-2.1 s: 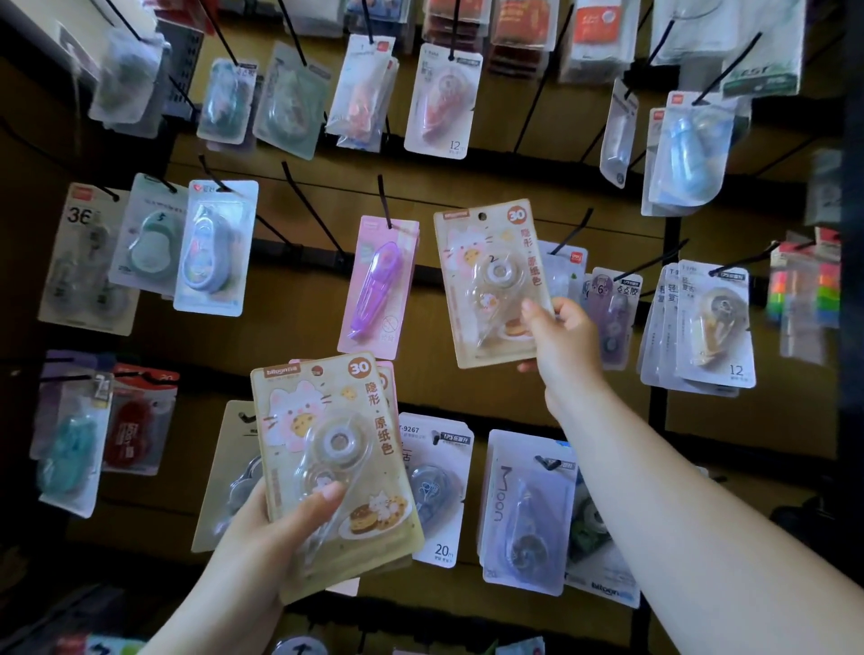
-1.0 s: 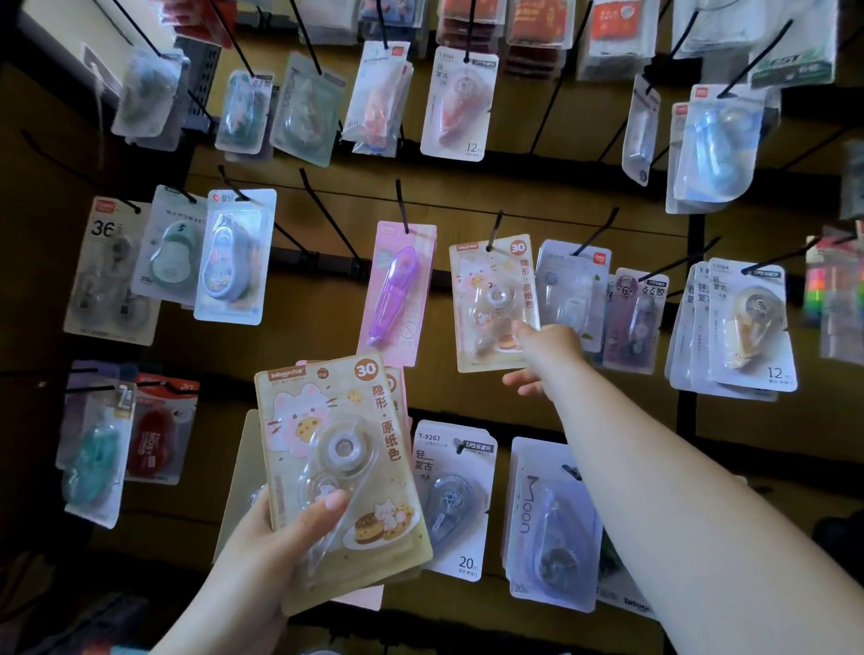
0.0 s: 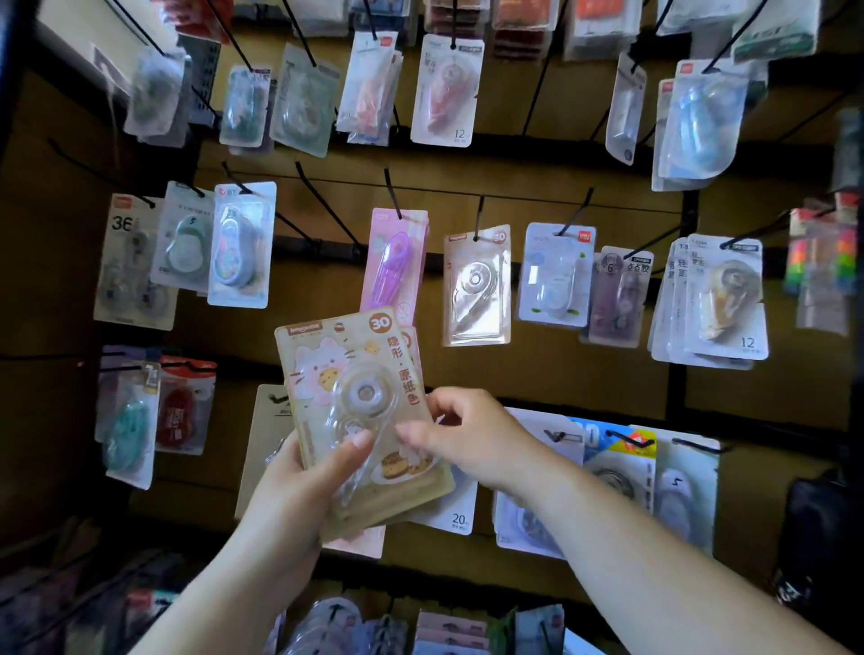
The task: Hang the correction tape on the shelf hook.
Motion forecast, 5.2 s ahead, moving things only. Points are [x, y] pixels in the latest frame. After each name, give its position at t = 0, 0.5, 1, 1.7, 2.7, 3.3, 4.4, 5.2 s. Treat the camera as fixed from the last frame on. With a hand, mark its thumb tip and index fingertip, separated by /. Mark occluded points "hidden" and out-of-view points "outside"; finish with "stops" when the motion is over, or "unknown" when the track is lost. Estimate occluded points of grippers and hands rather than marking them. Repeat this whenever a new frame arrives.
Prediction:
yellow cat correction tape pack: [363, 416] [430, 383] [477, 252] [483, 269] [457, 289] [457, 289] [457, 289] hidden
yellow cat correction tape pack: hidden [355, 421] [362, 423] [356, 434] [356, 431] [395, 411] [498, 258] [490, 270]
left hand: [372, 443]/[379, 405] [391, 451]/[382, 408] [360, 442]/[356, 408] [353, 453]/[351, 414] [355, 451]/[350, 415] [387, 437]/[386, 401] [380, 434]/[375, 408] [370, 442]/[369, 416]
right hand: [387, 413]/[400, 422] [461, 377]/[452, 392] [516, 255]/[510, 261] [518, 278]/[515, 284] [478, 327]/[482, 333] [430, 450]/[426, 458] [529, 282]/[538, 270] [521, 292]/[528, 281]

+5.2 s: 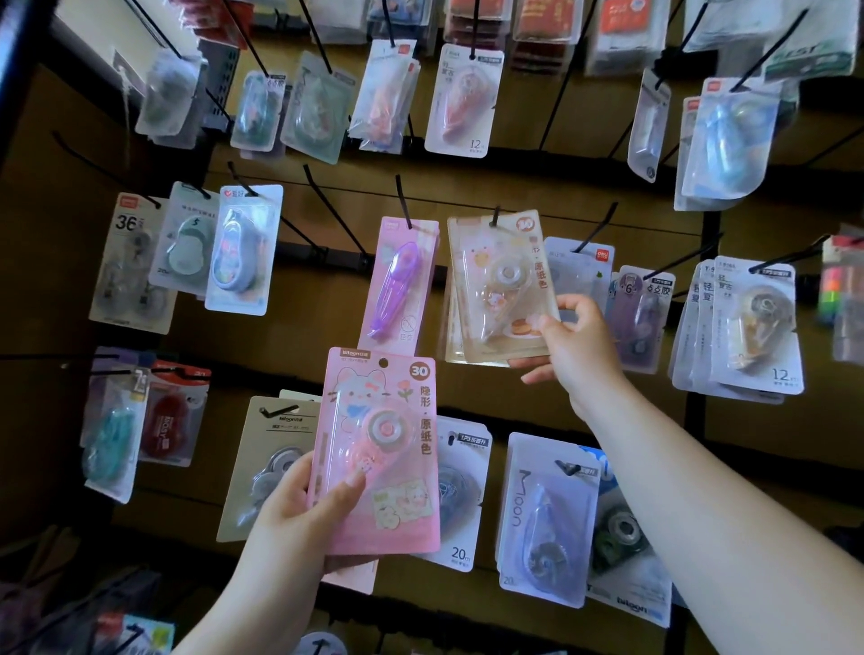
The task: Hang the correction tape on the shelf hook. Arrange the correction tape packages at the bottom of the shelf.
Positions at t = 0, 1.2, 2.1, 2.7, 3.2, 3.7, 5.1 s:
pink cat correction tape pack: [377, 451] [430, 419] [494, 280] [485, 301] stops
left hand: [366, 467]/[366, 438] [418, 451]/[413, 414] [410, 430]/[411, 378] [399, 422]/[412, 400] [385, 444]/[381, 394] outside outside
right hand: [535, 309]/[544, 298] [453, 419]/[446, 426] [524, 283]/[511, 291] [512, 313]/[510, 325] [576, 398]/[567, 409] outside outside

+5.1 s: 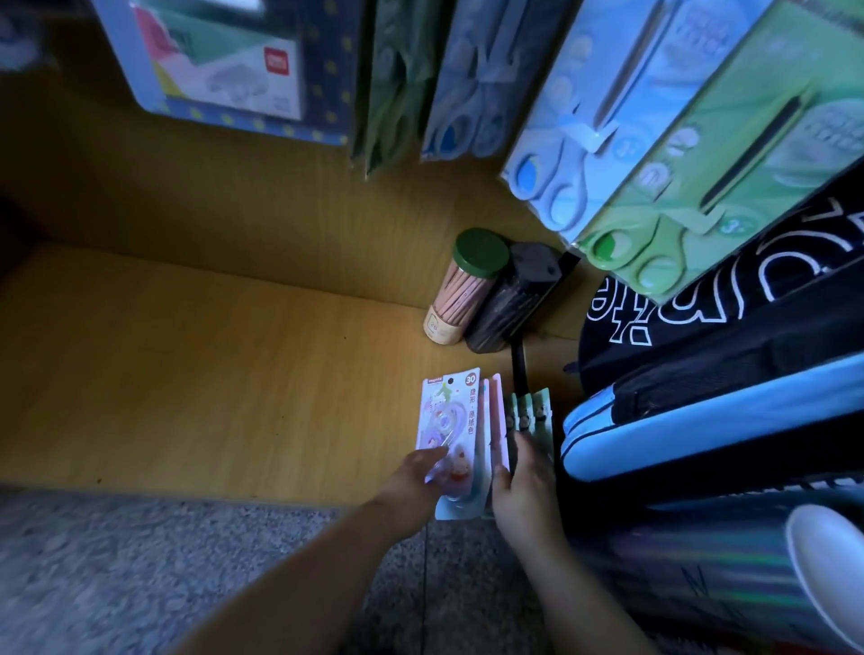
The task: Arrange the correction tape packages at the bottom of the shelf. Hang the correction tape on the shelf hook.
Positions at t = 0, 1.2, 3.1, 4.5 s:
large blue correction tape pack: [462, 505] [446, 497] hidden hidden
large pink correction tape pack: [498, 425] [480, 413] hidden hidden
left hand: [457, 483]/[459, 478] [412, 466]/[434, 446] unknown
right hand: [497, 457]/[509, 423] [445, 441]/[490, 398] unknown

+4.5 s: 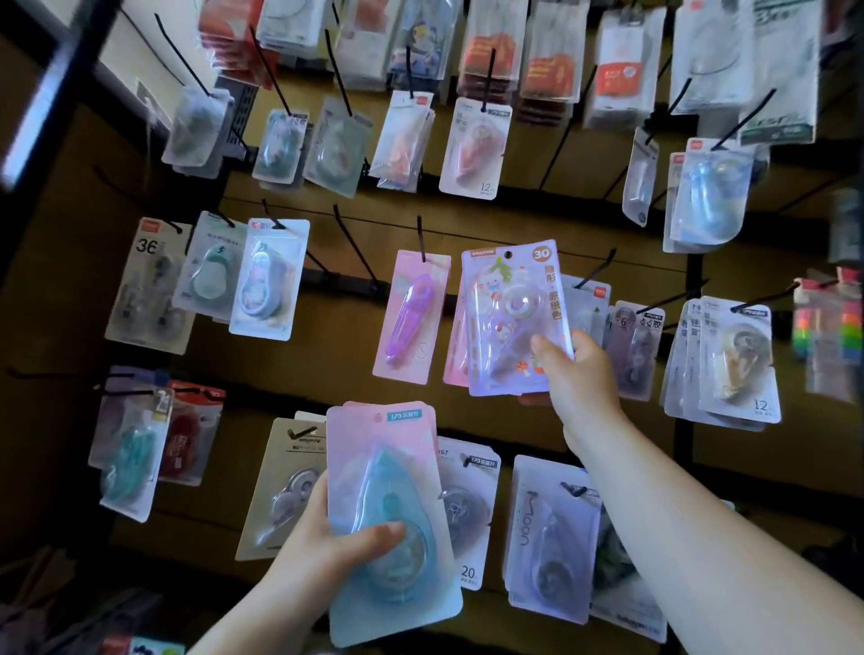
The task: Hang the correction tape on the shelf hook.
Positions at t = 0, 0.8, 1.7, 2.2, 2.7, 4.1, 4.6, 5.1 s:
purple cartoon correction tape pack: [517, 319] [508, 325] [494, 329] stops
large blue correction tape pack: [391, 520] [378, 511] [364, 467] [335, 453] [343, 403] [356, 286] [331, 295] [331, 295]
large pink correction tape pack: hidden hidden [408, 387] [375, 382] [264, 461] [200, 469] [211, 462] [242, 449]
left hand: [403, 548]/[385, 466] [399, 551]/[379, 452] [386, 489]/[366, 416] [359, 457]/[336, 399] [289, 450]/[261, 386] [239, 465]/[183, 389] [226, 458]/[187, 399] [257, 446]/[216, 391]
right hand: [535, 328]/[529, 323] [524, 336]/[523, 336] [407, 423]/[417, 463] [380, 433]/[366, 453] [393, 413]/[371, 420] [395, 290]/[393, 297] [341, 326]/[342, 336] [283, 442]/[270, 464]

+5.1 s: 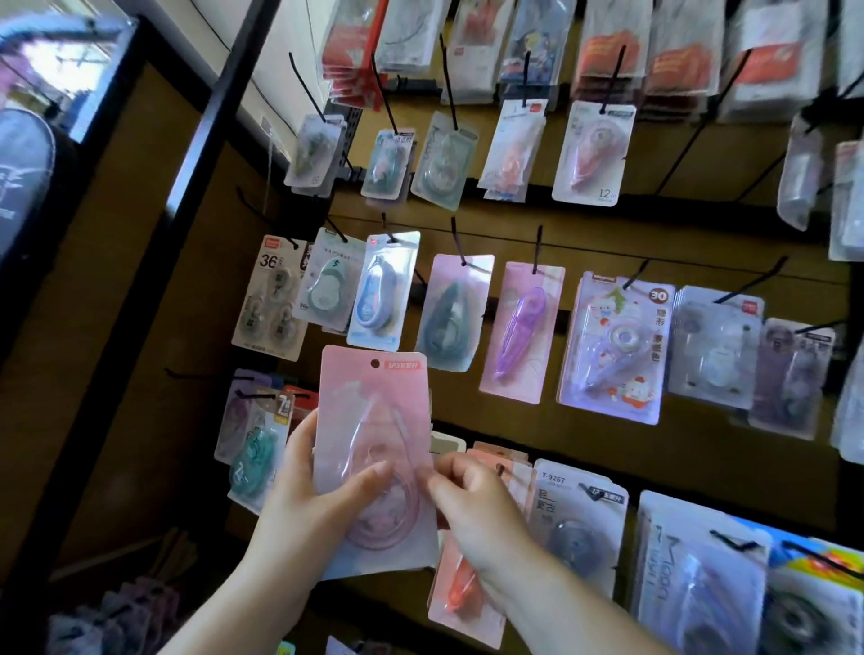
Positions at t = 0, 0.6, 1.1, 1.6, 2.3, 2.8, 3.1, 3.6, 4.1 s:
large pink correction tape pack: [375, 462] [419, 424] [468, 292] [459, 285] [463, 305] [445, 312] stops
green panda correction tape pack: hidden [366, 511] [359, 478] [332, 481] [319, 487] [319, 498] [308, 510] [309, 459] [308, 457]
left hand: [393, 460]/[353, 402] [382, 478]/[348, 403] [365, 480]/[336, 416] [339, 480]/[310, 419] [324, 483]/[300, 414] [320, 496]/[291, 428] [310, 512]/[285, 462] [285, 480]/[265, 442] [282, 484]/[268, 464]
right hand: [411, 457]/[402, 480] [462, 429]/[449, 435] [512, 289]/[503, 307] [505, 279]/[493, 288] [507, 309]/[508, 310] [345, 411]/[344, 408] [349, 417]/[341, 426] [355, 389]/[347, 394] [349, 392]/[342, 398]

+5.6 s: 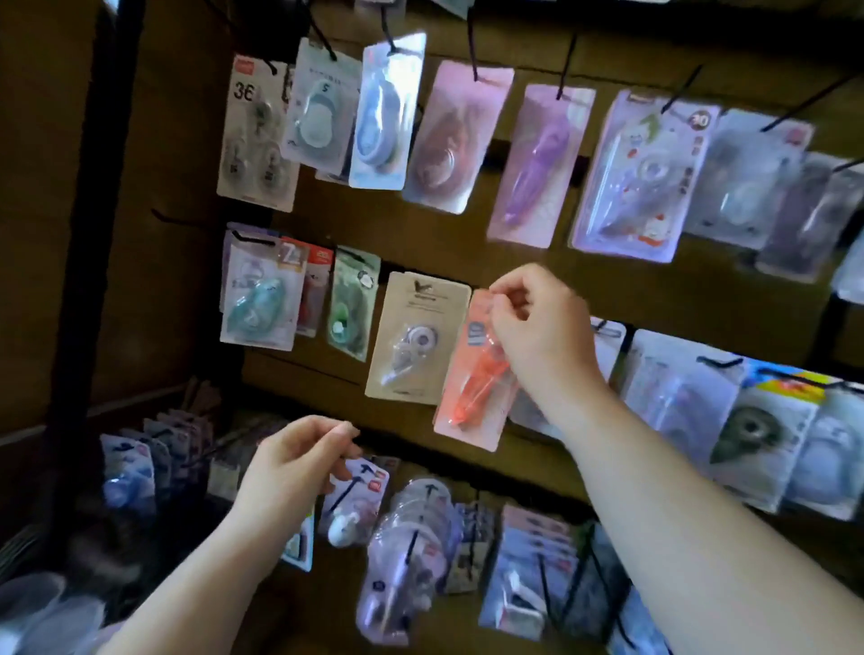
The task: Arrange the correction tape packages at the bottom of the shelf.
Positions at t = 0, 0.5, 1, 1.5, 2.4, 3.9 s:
left hand: [347, 421]/[363, 438] outside outside outside outside outside
right hand: [495, 288]/[481, 287] outside outside outside outside outside

